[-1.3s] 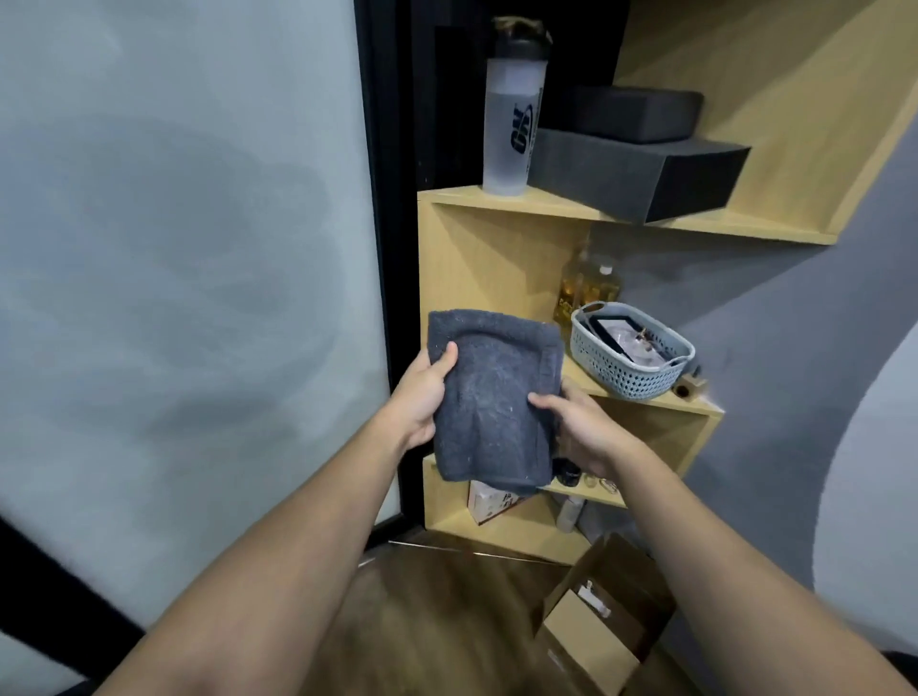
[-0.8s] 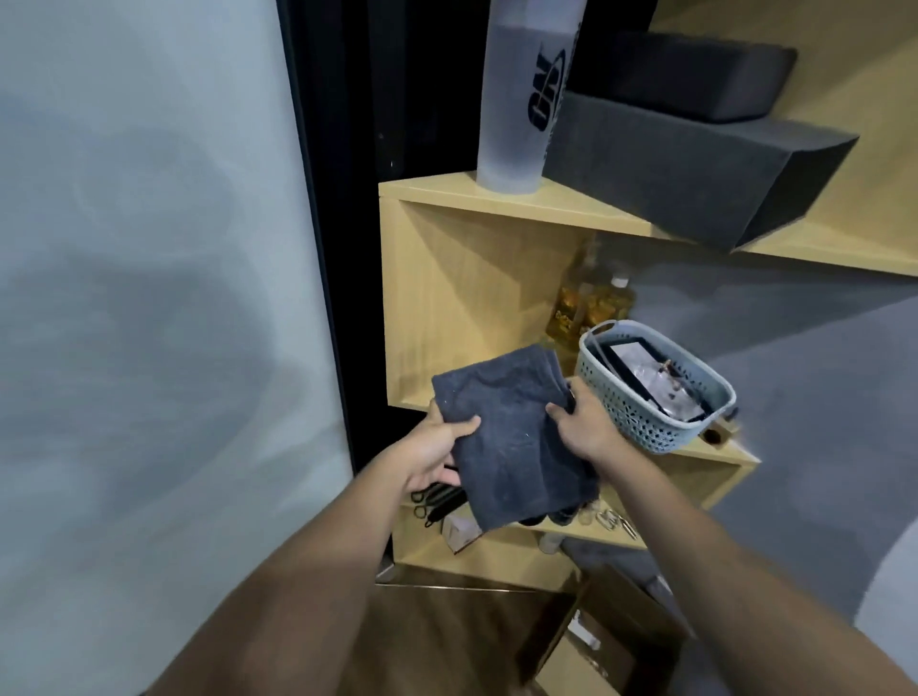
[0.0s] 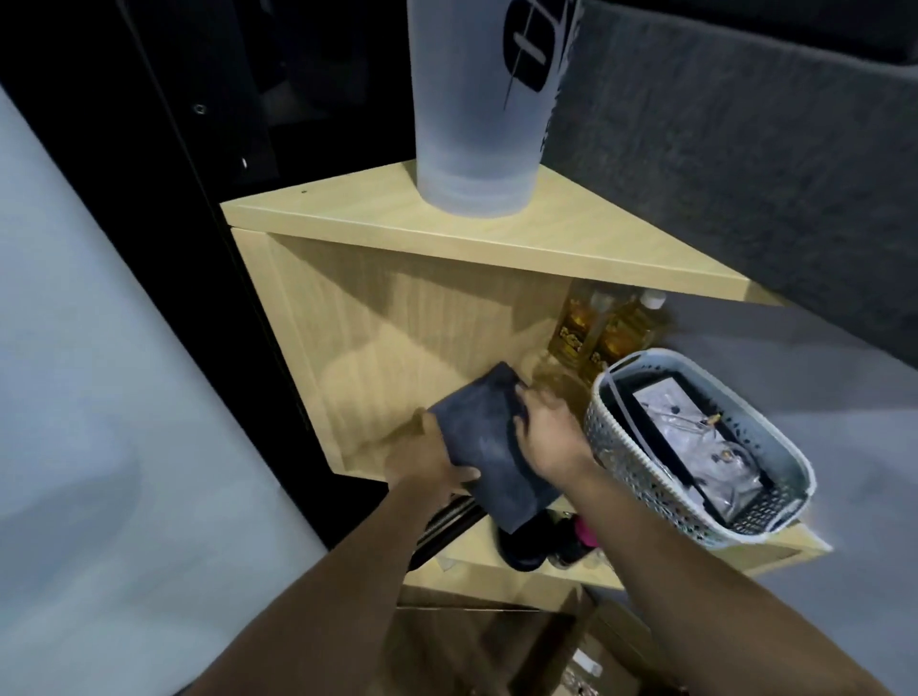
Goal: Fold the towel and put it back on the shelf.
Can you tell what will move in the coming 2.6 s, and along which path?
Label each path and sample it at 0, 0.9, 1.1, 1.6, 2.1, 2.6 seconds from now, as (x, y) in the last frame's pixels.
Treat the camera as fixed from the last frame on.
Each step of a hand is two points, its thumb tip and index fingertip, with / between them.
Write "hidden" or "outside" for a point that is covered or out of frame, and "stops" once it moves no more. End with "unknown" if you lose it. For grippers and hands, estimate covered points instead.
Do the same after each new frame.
left hand: (479, 473)/(448, 424) (509, 480)/(476, 400) (510, 486)/(478, 407) (512, 489)/(485, 408) (511, 482)/(482, 403) (504, 483)/(484, 406)
right hand: (520, 417)/(522, 388) (506, 435)/(527, 406) (506, 445)/(525, 411) (505, 447)/(525, 412) (504, 448)/(524, 413) (502, 455)/(528, 419)

